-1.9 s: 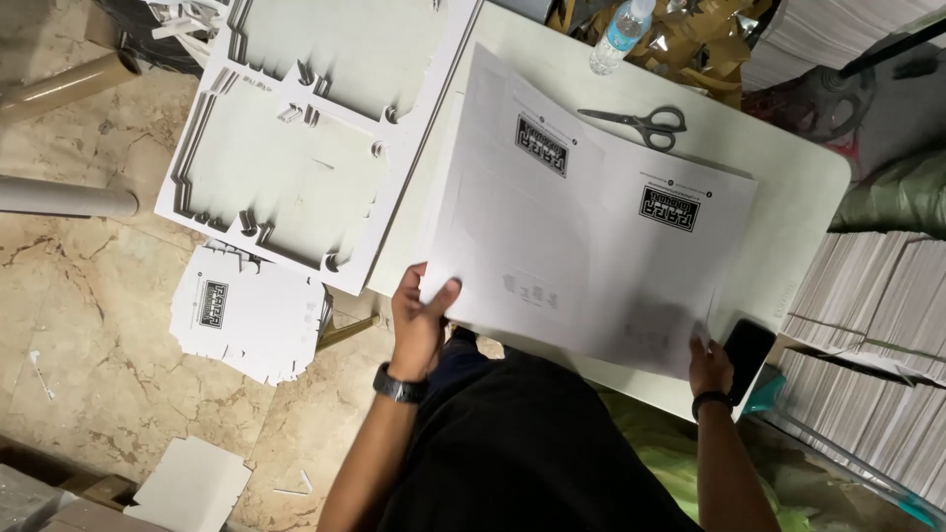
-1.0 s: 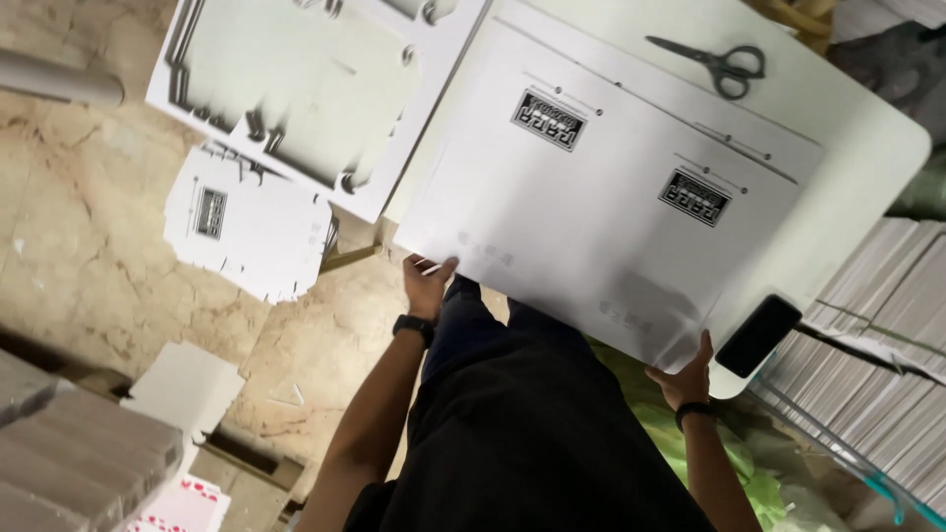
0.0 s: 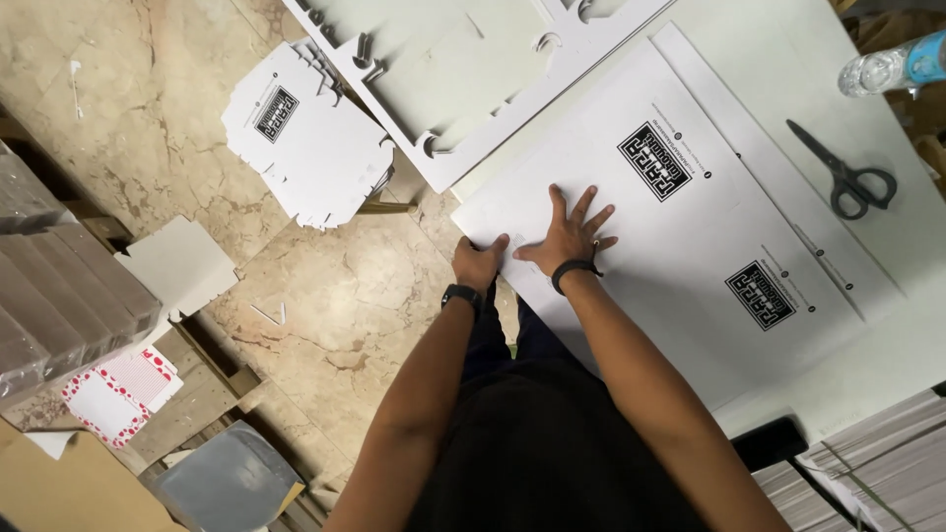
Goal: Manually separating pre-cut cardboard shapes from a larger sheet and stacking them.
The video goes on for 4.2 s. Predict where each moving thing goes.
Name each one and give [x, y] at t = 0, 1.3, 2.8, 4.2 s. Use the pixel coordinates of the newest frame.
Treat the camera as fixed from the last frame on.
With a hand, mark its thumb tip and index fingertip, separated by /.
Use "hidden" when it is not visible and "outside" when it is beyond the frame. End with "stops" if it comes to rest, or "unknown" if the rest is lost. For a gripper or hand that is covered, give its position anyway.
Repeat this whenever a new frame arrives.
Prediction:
bunch of printed die-cut cardboard sheets: [665, 236] [664, 238] [669, 253] [666, 270]
left hand: [506, 234]/[481, 241] [526, 253]/[503, 256] [490, 197]/[487, 177] [552, 167]/[523, 151]
right hand: [515, 257]/[556, 190] [542, 244]/[565, 179] [544, 206]/[556, 211] [555, 210]/[542, 229]

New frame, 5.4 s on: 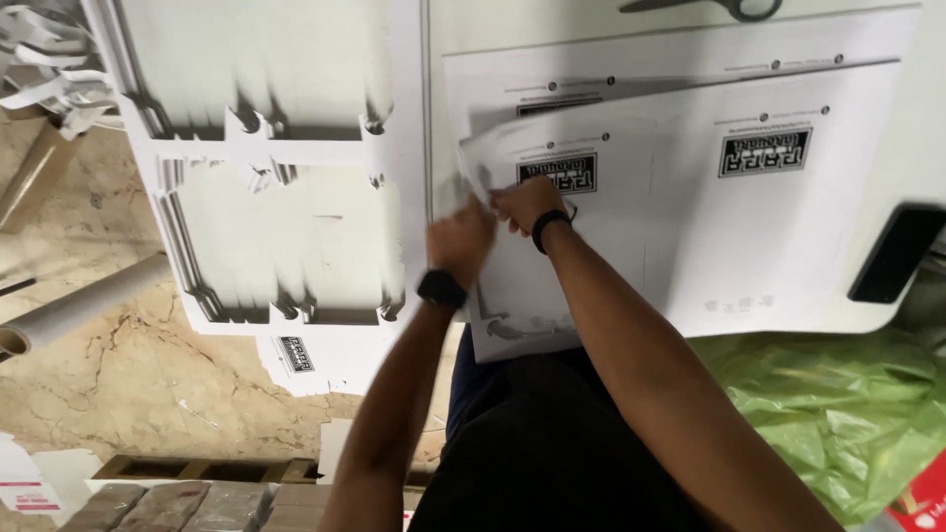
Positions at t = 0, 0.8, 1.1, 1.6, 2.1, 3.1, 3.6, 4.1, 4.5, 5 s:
bunch of printed die-cut cardboard sheets: [662, 207] [660, 218] [654, 224] [655, 223] [655, 214] [658, 225] [658, 222] [644, 222] [644, 222] [654, 221]
left hand: [490, 216]/[476, 218] [479, 221]/[457, 189] [468, 235]/[458, 219] [474, 241]/[460, 229] [480, 254]/[461, 243] [479, 269]/[453, 226] [588, 320]/[636, 264] [629, 316]/[662, 239] [636, 319]/[659, 238] [624, 320]/[657, 236]
right hand: [485, 200]/[500, 221] [507, 187]/[510, 219] [483, 246]/[504, 275] [482, 236]/[499, 268] [483, 272]/[511, 287] [597, 325]/[594, 341] [620, 327]/[586, 322] [650, 323]/[623, 318] [648, 323]/[619, 323] [651, 322]/[628, 315]

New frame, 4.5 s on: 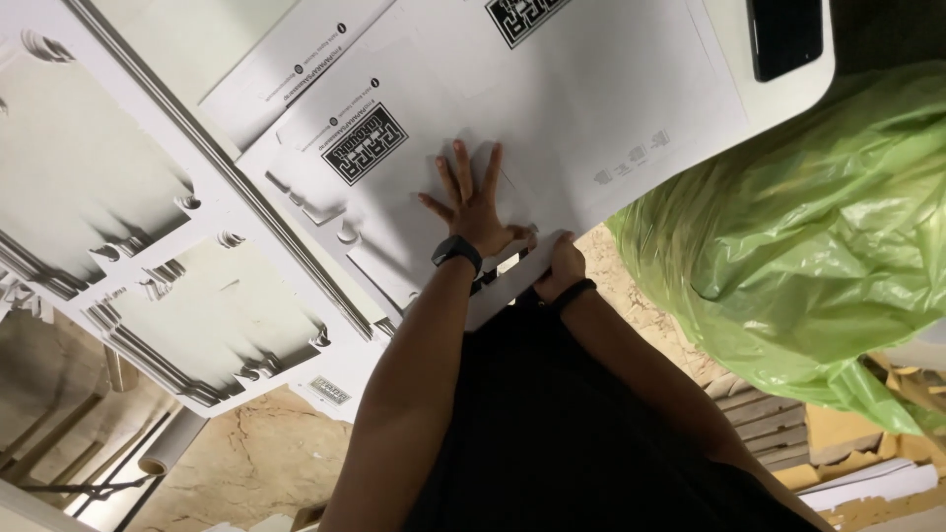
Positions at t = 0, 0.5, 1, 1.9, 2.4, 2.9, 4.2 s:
bunch of printed die-cut cardboard sheets: [495, 133] [499, 128] [510, 134] [491, 124] [488, 113] [491, 114] [482, 124]
left hand: [528, 234]/[496, 147] [526, 239]/[501, 143] [526, 244]/[482, 148] [416, 72]/[318, 110] [398, 42]/[313, 104] [368, 51]/[324, 102] [405, 59]/[326, 99]
right hand: [568, 225]/[551, 237] [559, 225]/[533, 231] [557, 223]/[533, 227] [418, 39]/outside [400, 24]/[407, 11] [391, 37]/[382, 25] [320, 83]/[310, 89]

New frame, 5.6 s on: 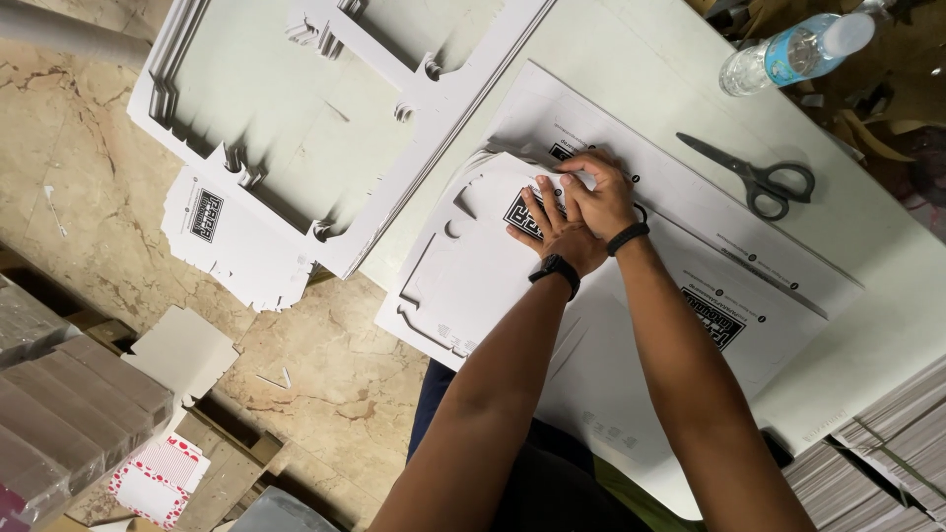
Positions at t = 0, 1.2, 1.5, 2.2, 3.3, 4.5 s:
left hand: [618, 235]/[564, 181] [595, 226]/[570, 187] [595, 226]/[569, 187] [603, 224]/[570, 186] [634, 246]/[571, 175] [584, 299]/[573, 217]
right hand: [562, 172]/[557, 163] [535, 163]/[530, 150] [512, 148]/[515, 134] [517, 162]/[528, 143] [639, 247]/[673, 224] [720, 350]/[770, 346]

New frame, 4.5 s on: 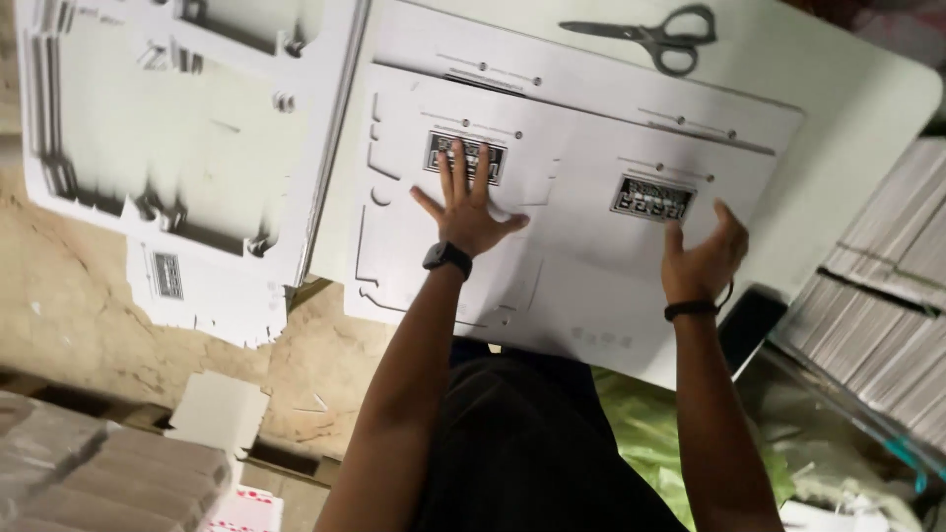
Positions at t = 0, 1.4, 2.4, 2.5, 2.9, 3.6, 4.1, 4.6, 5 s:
bunch of printed die-cut cardboard sheets: [554, 229] [546, 242] [538, 261] [547, 250] [553, 246] [549, 227] [541, 234] [579, 231] [594, 242]
bunch of white cardboard box blanks: hidden hidden hidden hidden [457, 209] [460, 212] [445, 218] [436, 228] [344, 302]
left hand: [526, 222]/[484, 145] [529, 230]/[483, 148] [504, 231]/[481, 152] [486, 216]/[478, 177] [374, 266]/[339, 252] [389, 297]/[362, 289] [420, 290]/[422, 294] [426, 295]/[440, 323] [330, 325]/[344, 350]
right hand: [674, 224]/[719, 202] [697, 312]/[722, 320] [678, 418]/[703, 391] [687, 367]/[718, 342] [694, 305]/[705, 302] [439, 359]/[425, 292] [480, 339]/[488, 339] [561, 338]/[562, 332] [579, 343]/[580, 338]

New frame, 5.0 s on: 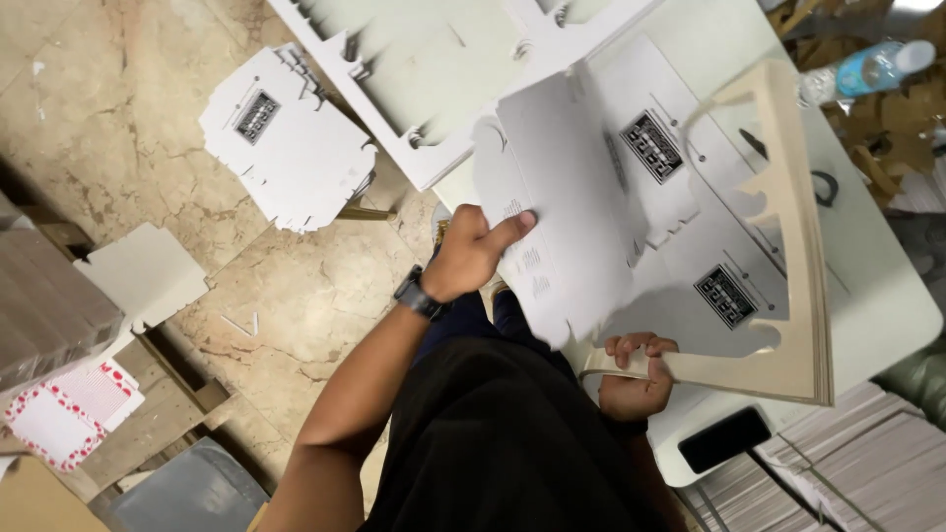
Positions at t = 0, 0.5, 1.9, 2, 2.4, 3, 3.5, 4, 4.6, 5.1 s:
bunch of printed die-cut cardboard sheets: [717, 288] [647, 266] [624, 258] [620, 253] [631, 264] [629, 268] [630, 266] [630, 266] [638, 271] [642, 264]
bunch of white cardboard box blanks: [562, 207] outside [320, 159] stops
left hand: [522, 220]/[508, 249] [31, 184]/[33, 183] [491, 318]/[485, 311] [526, 345]/[515, 324] [578, 348]/[551, 346] [573, 334]/[537, 333] [581, 341]/[542, 340] [586, 349]/[550, 343] [593, 342]/[562, 334] [564, 301]/[549, 311]
right hand: [653, 362]/[654, 359] [504, 302]/[531, 287] [645, 434]/[669, 440] [642, 431]/[662, 436] [631, 422]/[669, 415] [588, 353]/[639, 306] [590, 352]/[642, 305] [602, 353]/[644, 305] [586, 328]/[648, 311] [577, 327]/[644, 308]

